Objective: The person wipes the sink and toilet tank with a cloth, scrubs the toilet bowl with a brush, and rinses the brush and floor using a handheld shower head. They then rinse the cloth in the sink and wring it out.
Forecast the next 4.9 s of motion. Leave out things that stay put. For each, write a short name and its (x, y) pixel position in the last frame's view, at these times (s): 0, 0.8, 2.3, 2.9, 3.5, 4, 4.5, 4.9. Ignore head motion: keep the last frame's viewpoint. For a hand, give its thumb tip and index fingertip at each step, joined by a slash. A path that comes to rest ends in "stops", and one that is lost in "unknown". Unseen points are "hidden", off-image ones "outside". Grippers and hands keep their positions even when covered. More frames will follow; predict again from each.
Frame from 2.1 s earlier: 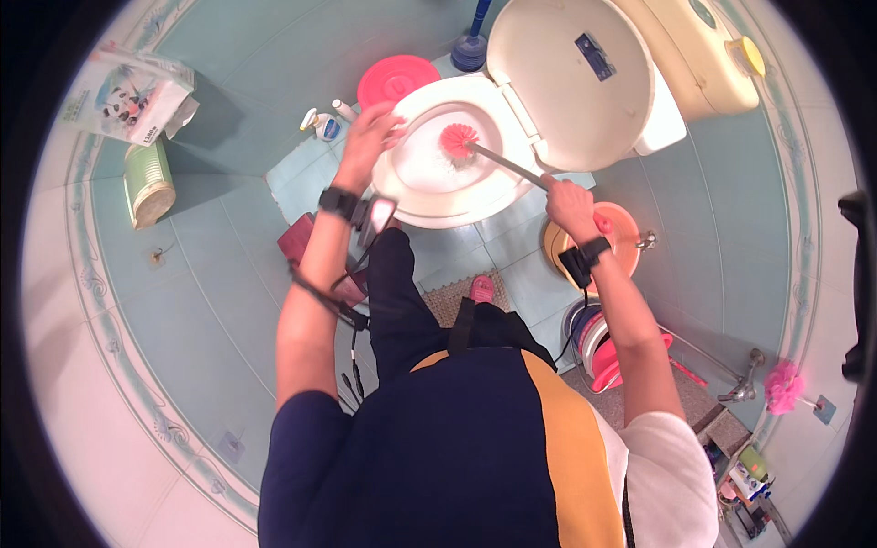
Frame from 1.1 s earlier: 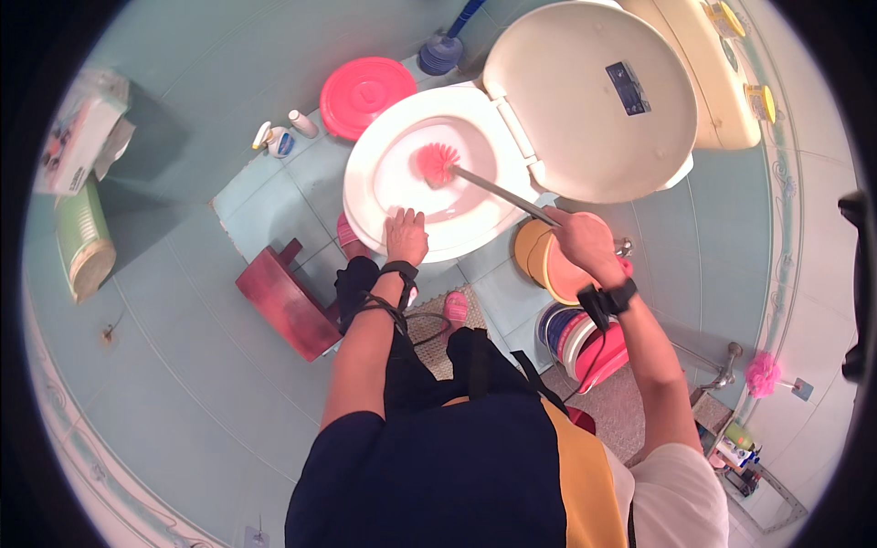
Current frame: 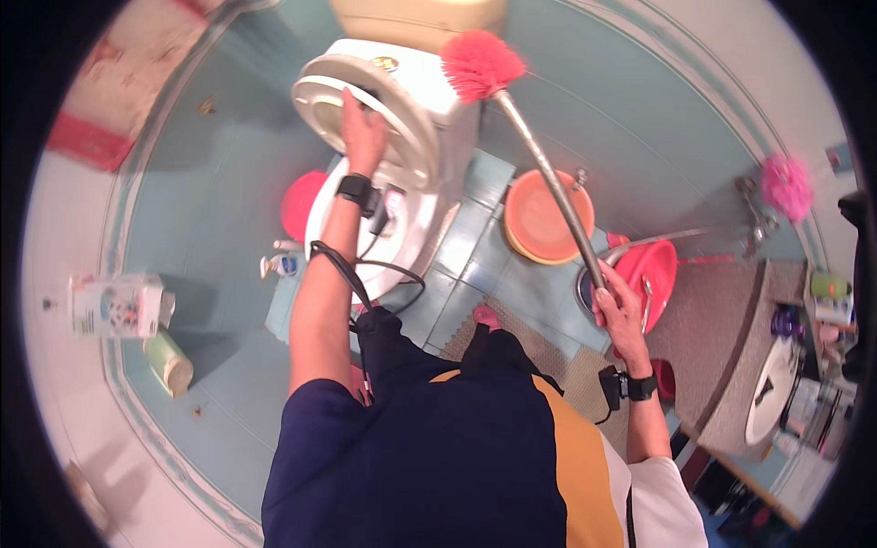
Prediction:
toilet brush with red bristles and metal handle: (543, 164) (439, 240) (379, 218) (392, 210) (362, 231) (387, 234) (368, 266) (367, 269)
left hand: (376, 114)/(343, 88) (322, 283)/(317, 271) (284, 360)/(285, 354) (250, 363)/(250, 357) (247, 352)/(249, 344) (271, 366)/(271, 357) (276, 348)/(277, 340) (352, 294)/(376, 302)
right hand: (599, 293)/(598, 263) (518, 287)/(500, 261) (394, 210)/(401, 210) (391, 205)/(402, 205) (391, 226)/(396, 225) (399, 237)/(409, 238) (391, 270)/(399, 270) (349, 312)/(359, 295)

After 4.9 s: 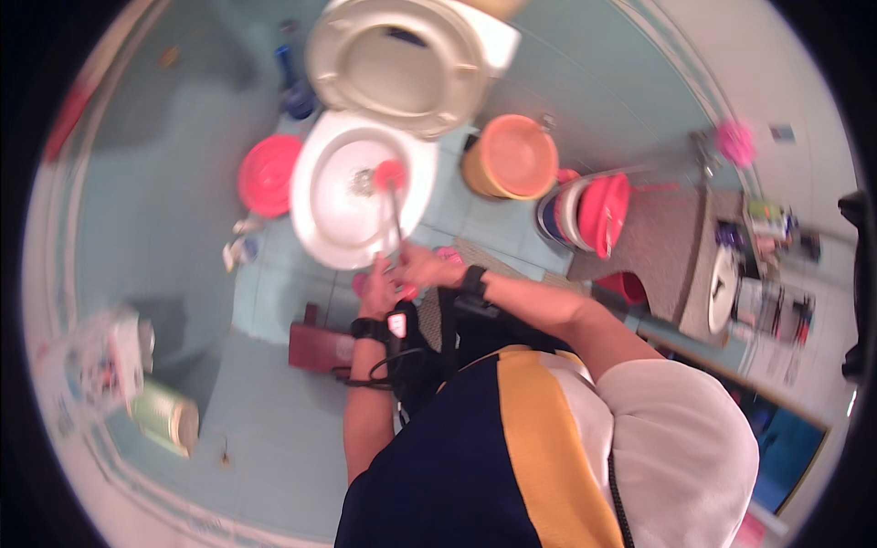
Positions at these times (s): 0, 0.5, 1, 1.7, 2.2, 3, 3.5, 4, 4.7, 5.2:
toilet brush with red bristles and metal handle: (397, 223) (392, 239) (372, 235) (406, 229) stops
chrome handheld shower head: hidden (629, 220) (606, 220) (656, 217) (618, 254) (634, 296) (613, 342) (550, 237) (501, 197) (504, 126)
left hand: (378, 254)/(395, 259) (403, 258)/(408, 260) (389, 267)/(371, 265) (561, 235)/(545, 219) (566, 234)/(567, 237) (581, 271)/(589, 271) (572, 313)/(577, 309) (526, 214)/(530, 206) (438, 193)/(430, 176) (374, 274)/(377, 264)
right hand: (394, 272)/(393, 253) (562, 236)/(558, 228) (590, 247)/(597, 246) (622, 252)/(625, 245) (686, 197)/(696, 194) (623, 201)/(610, 191) (531, 242)/(506, 235) (525, 241)/(509, 210) (523, 200)/(524, 197) (508, 152)/(498, 146)

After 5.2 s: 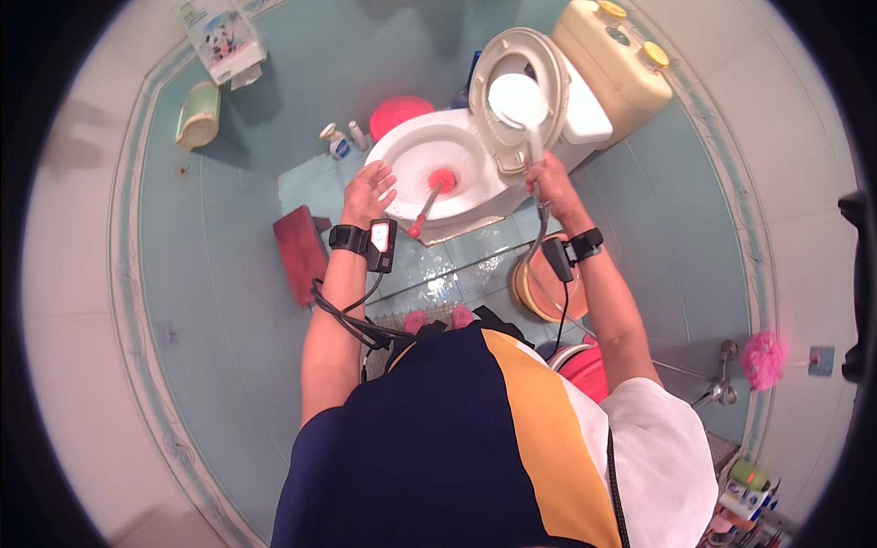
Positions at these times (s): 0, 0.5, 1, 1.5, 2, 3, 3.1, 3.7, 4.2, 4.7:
toilet brush with red bristles and metal handle: (429, 204) (429, 204) (429, 204) (437, 204) (438, 228) (373, 208) (389, 206) (335, 210) (439, 283) (407, 276)
chrome handheld shower head: (523, 118) (383, 193) (333, 231) (293, 228) (282, 209) (282, 227) (282, 227) (281, 226) (311, 242) (319, 277)
left hand: (373, 161)/(382, 165) (418, 208)/(421, 211) (352, 237)/(356, 242) (311, 231)/(314, 234) (298, 213)/(299, 214) (298, 235)/(298, 235) (298, 234)/(298, 235) (299, 234)/(299, 235) (324, 257)/(322, 257) (337, 291)/(336, 289)
right hand: (527, 171)/(524, 162) (413, 227)/(413, 218) (416, 217)/(423, 212) (435, 226)/(435, 231) (448, 273)/(457, 251) (388, 232)/(394, 232) (389, 236)/(396, 238) (357, 228)/(362, 228) (450, 316)/(456, 319) (432, 301)/(439, 303)

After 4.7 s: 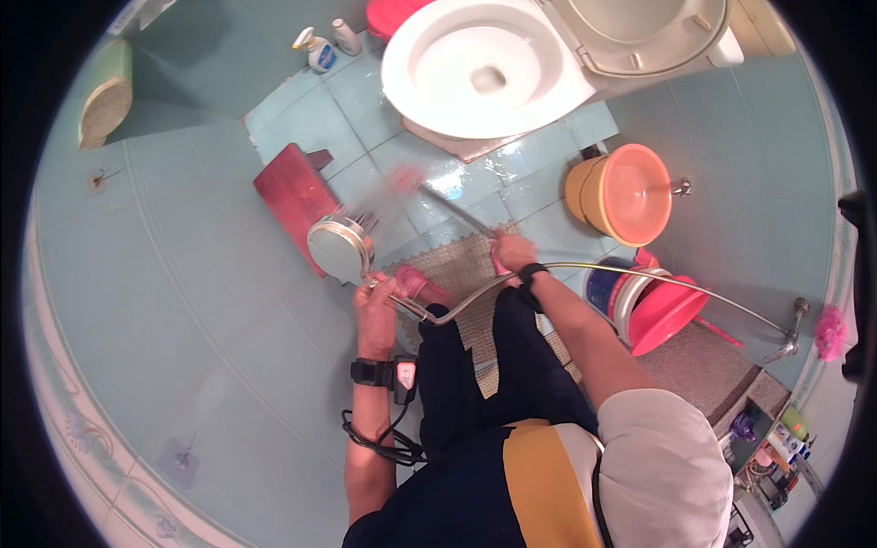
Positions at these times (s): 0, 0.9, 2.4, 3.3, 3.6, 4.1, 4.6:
toilet brush with red bristles and metal handle: (459, 214) (583, 194) (480, 244) (541, 235) (450, 224) (524, 221) (562, 241)
chrome handheld shower head: (356, 264) (472, 254) (378, 326) (410, 303) (422, 292) (472, 278) (518, 275)
left hand: (393, 279)/(389, 276) (499, 274)/(497, 274) (406, 331)/(401, 330) (441, 313)/(438, 310) (455, 305)/(452, 302) (501, 299)/(498, 294) (535, 300)/(535, 296)
right hand: (499, 243)/(504, 242) (593, 228)/(595, 230) (529, 264)/(531, 264) (576, 273)/(577, 267) (487, 248)/(489, 247) (557, 258)/(558, 257) (568, 276)/(568, 279)

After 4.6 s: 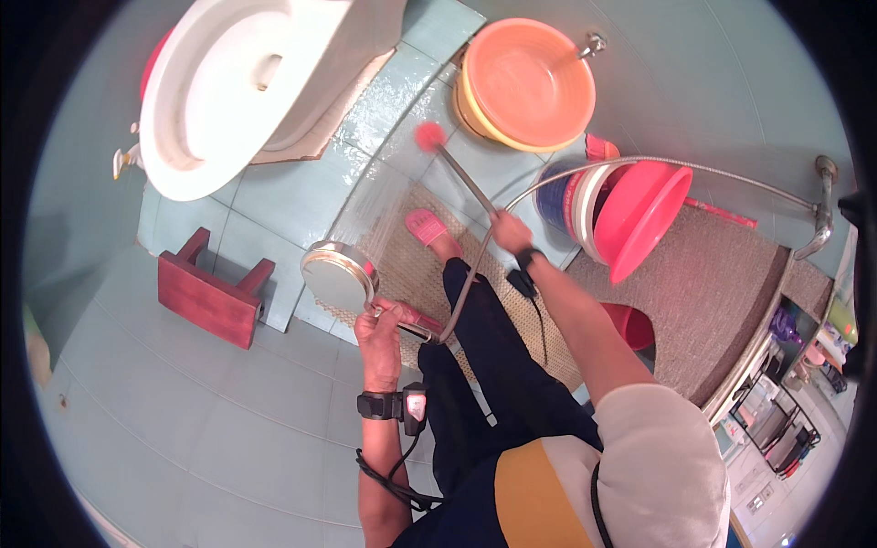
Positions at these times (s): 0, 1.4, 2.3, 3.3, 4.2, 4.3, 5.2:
toilet brush with red bristles and metal handle: (466, 179) (584, 218) hidden (675, 40) (662, 166) (654, 152) (675, 16)
chrome handheld shower head: (358, 292) (441, 193) hidden outside (724, 71) (701, 55) outside
left hand: (397, 309)/(392, 306) (500, 257)/(493, 252) unknown
right hand: (492, 217)/(497, 218) (615, 296)/(602, 294) (791, 222)/(794, 199) (719, 130)/(718, 120) (668, 209)/(658, 208) (659, 189)/(650, 188) (725, 126)/(711, 116)

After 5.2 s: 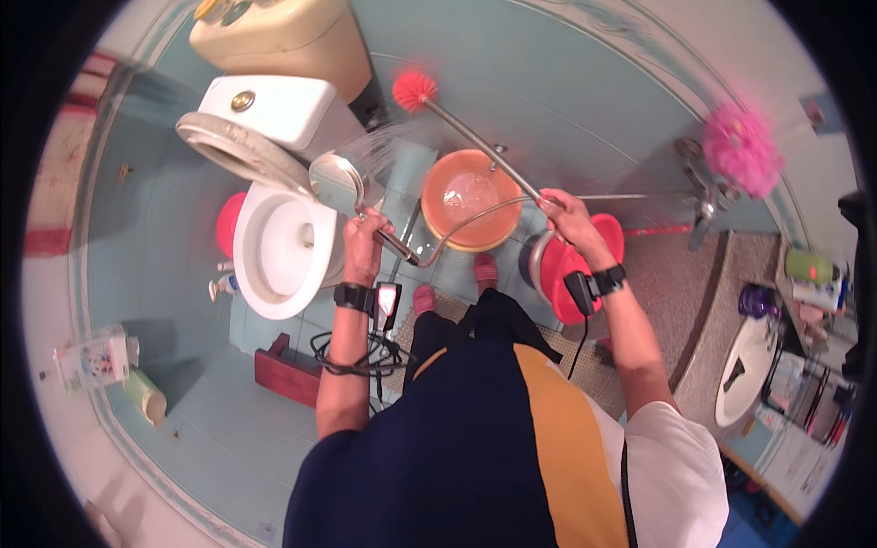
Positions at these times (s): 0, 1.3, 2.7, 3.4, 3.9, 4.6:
toilet brush with red bristles and metal handle: (482, 147) (431, 179) (389, 288) (405, 261) (387, 268) (315, 278)
chrome handheld shower head: (352, 200) (353, 234) (331, 311) (328, 363) (317, 363) (287, 375)
left hand: (380, 217)/(379, 218) (379, 249)/(380, 249) (355, 320)/(355, 320) (345, 357)/(344, 357) (333, 356)/(333, 356) (302, 360)/(298, 362)
right hand: (543, 200)/(539, 195) (446, 196)/(447, 192) (415, 305)/(415, 302) (436, 265)/(436, 260) (417, 272)/(418, 265) (338, 284)/(341, 278)

